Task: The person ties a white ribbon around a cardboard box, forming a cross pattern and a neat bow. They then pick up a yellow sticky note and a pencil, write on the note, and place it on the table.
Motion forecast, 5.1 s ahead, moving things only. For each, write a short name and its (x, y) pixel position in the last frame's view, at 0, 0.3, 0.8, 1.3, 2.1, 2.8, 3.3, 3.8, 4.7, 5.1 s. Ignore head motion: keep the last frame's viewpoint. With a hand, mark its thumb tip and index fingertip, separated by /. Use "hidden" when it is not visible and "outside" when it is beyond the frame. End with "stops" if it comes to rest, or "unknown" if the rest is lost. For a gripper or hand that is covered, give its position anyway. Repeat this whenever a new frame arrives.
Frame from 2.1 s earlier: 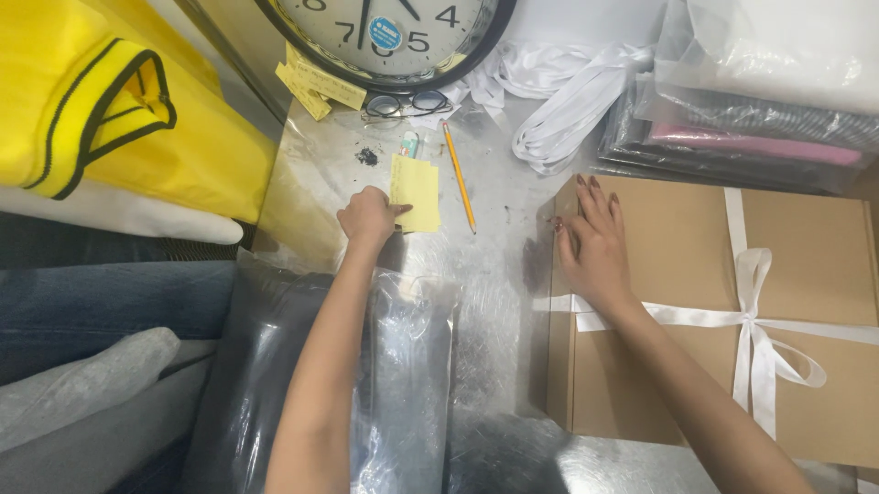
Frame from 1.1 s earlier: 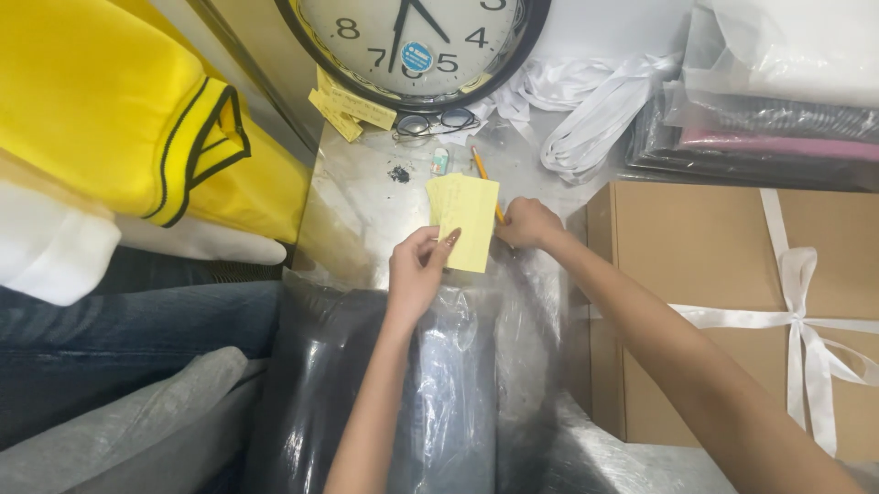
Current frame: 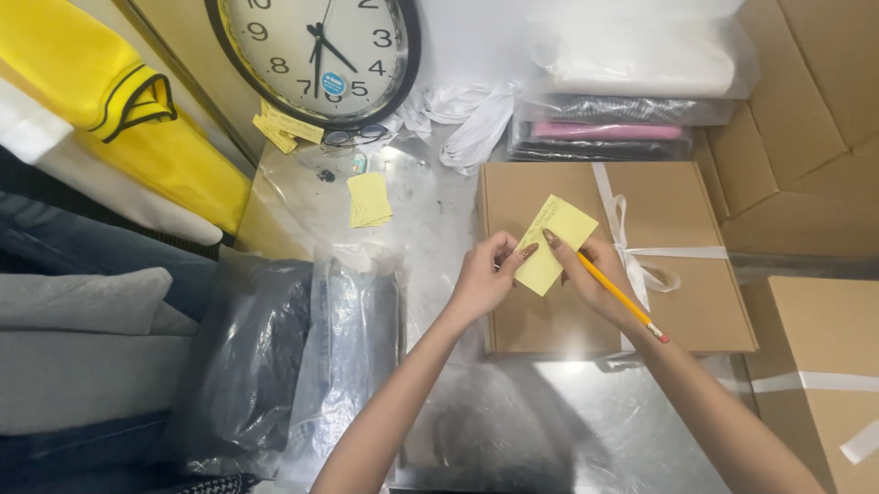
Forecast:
yellow sticky note: (554, 243) (577, 271) (583, 296) (584, 304) (591, 265) (602, 322) (621, 430) (608, 451) (592, 419) (587, 415)
yellow pencil: (614, 291) (650, 325) (672, 343) (710, 313) (690, 319) (697, 363) (718, 473) (673, 479) (641, 430) (641, 443)
left hand: (527, 252)/(525, 254) (532, 260)/(544, 250) (534, 291)/(537, 243) (537, 274)/(556, 243) (572, 289)/(582, 256) (581, 308)/(582, 304) (597, 415)/(590, 412) (597, 444)/(588, 446) (582, 429)/(550, 419) (581, 424)/(547, 416)
right hand: (551, 241)/(549, 259) (583, 267)/(578, 284) (590, 285)/(584, 306) (671, 253)/(619, 241) (623, 281)/(619, 256) (629, 313)/(627, 310) (646, 421)/(657, 444) (619, 433)/(625, 439) (604, 408)/(638, 416) (634, 425)/(629, 406)

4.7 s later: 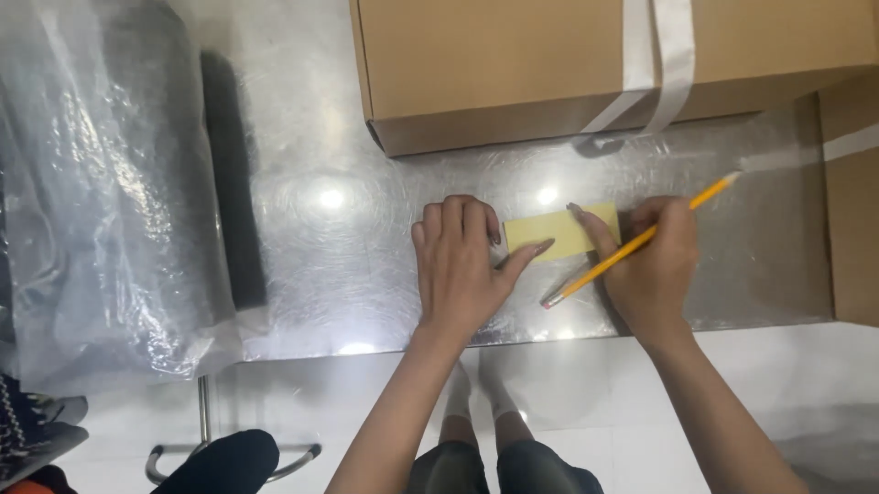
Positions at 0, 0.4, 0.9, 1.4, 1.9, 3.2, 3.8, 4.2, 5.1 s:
yellow sticky note: (560, 233) (552, 228) (526, 226) (525, 225) (519, 226) (516, 226) (519, 227) (519, 227) (530, 227)
yellow pencil: (640, 240) (654, 264) (582, 215) (589, 220) (584, 229) (576, 230) (585, 233) (588, 235) (588, 219)
left hand: (543, 250)/(491, 241) (541, 243)/(487, 238) (525, 236)/(489, 233) stops
right hand: (581, 217)/(635, 221) (632, 231)/(624, 205) (539, 193)/(527, 174) (534, 192)/(562, 221) (527, 198)/(559, 233) (531, 192)/(563, 232) (538, 195)/(563, 238) (542, 197)/(568, 235) (531, 220)/(545, 205)

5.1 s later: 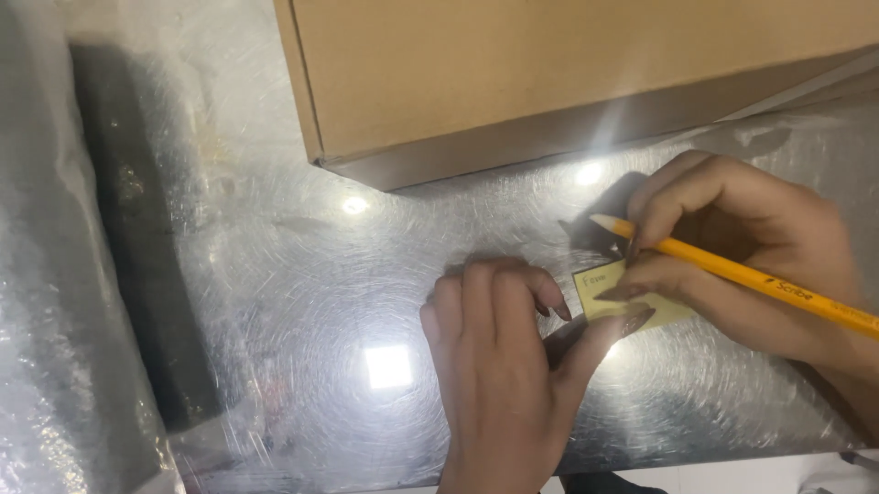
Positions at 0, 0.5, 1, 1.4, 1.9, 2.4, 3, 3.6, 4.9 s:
yellow sticky note: (635, 292) (638, 289) (637, 289) (641, 289) (642, 289) (644, 289) (647, 287) stops
yellow pencil: (749, 277) (785, 286) (788, 291) (801, 290) (801, 294) (808, 291) (815, 291) (821, 288) (827, 279)
left hand: (628, 319)/(554, 304) (634, 317)/(554, 307) (638, 317)/(554, 307) (643, 320)/(558, 306) stops
right hand: (628, 271)/(655, 246) (672, 221)/(737, 298) (675, 218)/(743, 295) (685, 213)/(751, 297) (686, 213)/(752, 296) (693, 208)/(753, 294) (699, 206)/(756, 292) (711, 200)/(778, 287) (720, 194)/(777, 284)

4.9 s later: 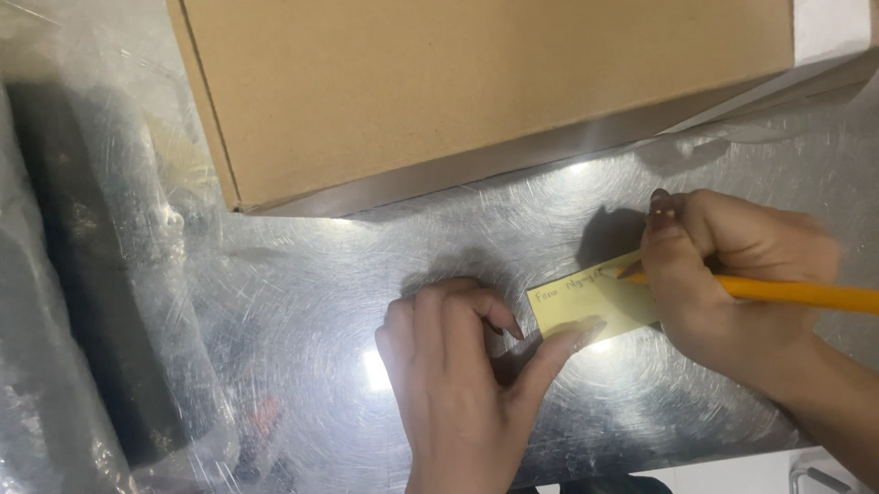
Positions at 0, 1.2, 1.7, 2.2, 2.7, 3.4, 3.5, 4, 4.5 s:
yellow sticky note: (597, 301) (605, 299) (609, 296) (610, 295) (619, 290) stops
yellow pencil: (760, 290) (780, 289) (797, 285) (807, 279) (818, 269) (821, 277) (819, 280) (827, 276) (829, 275)
right hand: (659, 207)/(714, 295) (670, 205)/(731, 289) (686, 199)/(748, 288) (692, 199)/(754, 286) (718, 195)/(754, 279) (708, 195)/(764, 283) (709, 194)/(768, 282) (718, 199)/(774, 283) (731, 196)/(782, 278)

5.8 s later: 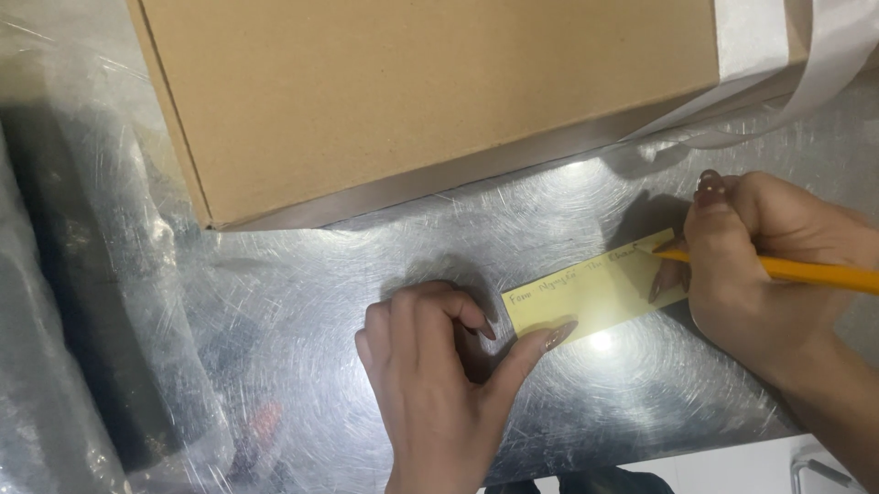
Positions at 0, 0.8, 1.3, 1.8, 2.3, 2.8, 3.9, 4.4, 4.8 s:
yellow sticky note: (595, 287) (596, 288) (598, 287) (600, 287) (599, 287) (596, 285) (573, 286) stops
yellow pencil: (783, 269) (785, 265) (797, 271) (807, 267) (808, 266) (750, 306) (672, 340) (681, 343) (687, 334)
right hand: (706, 181)/(752, 279) (711, 182)/(756, 271) (728, 180)/(776, 274) (734, 179)/(788, 277) (735, 185)/(785, 276) (685, 290)/(675, 275) (567, 270)/(633, 334) (575, 268)/(634, 335) (587, 259)/(644, 332)

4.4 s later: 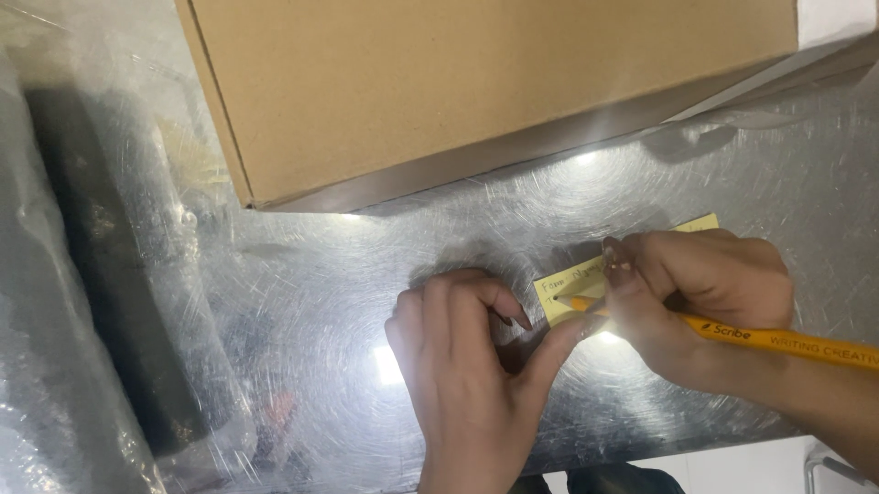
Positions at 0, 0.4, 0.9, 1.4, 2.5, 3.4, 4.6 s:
yellow pencil: (728, 333) (735, 324) (737, 319) (731, 299) (729, 308) (733, 316) (747, 314)
left hand: (593, 324)/(511, 316) (594, 326)/(513, 317) (590, 321)/(513, 315) (598, 314)/(508, 297) stops
right hand: (612, 255)/(675, 325) (626, 246)/(686, 322) (626, 245)/(684, 317) (629, 237)/(673, 284) (632, 236)/(696, 311) (629, 239)/(691, 311) (646, 230)/(713, 306)

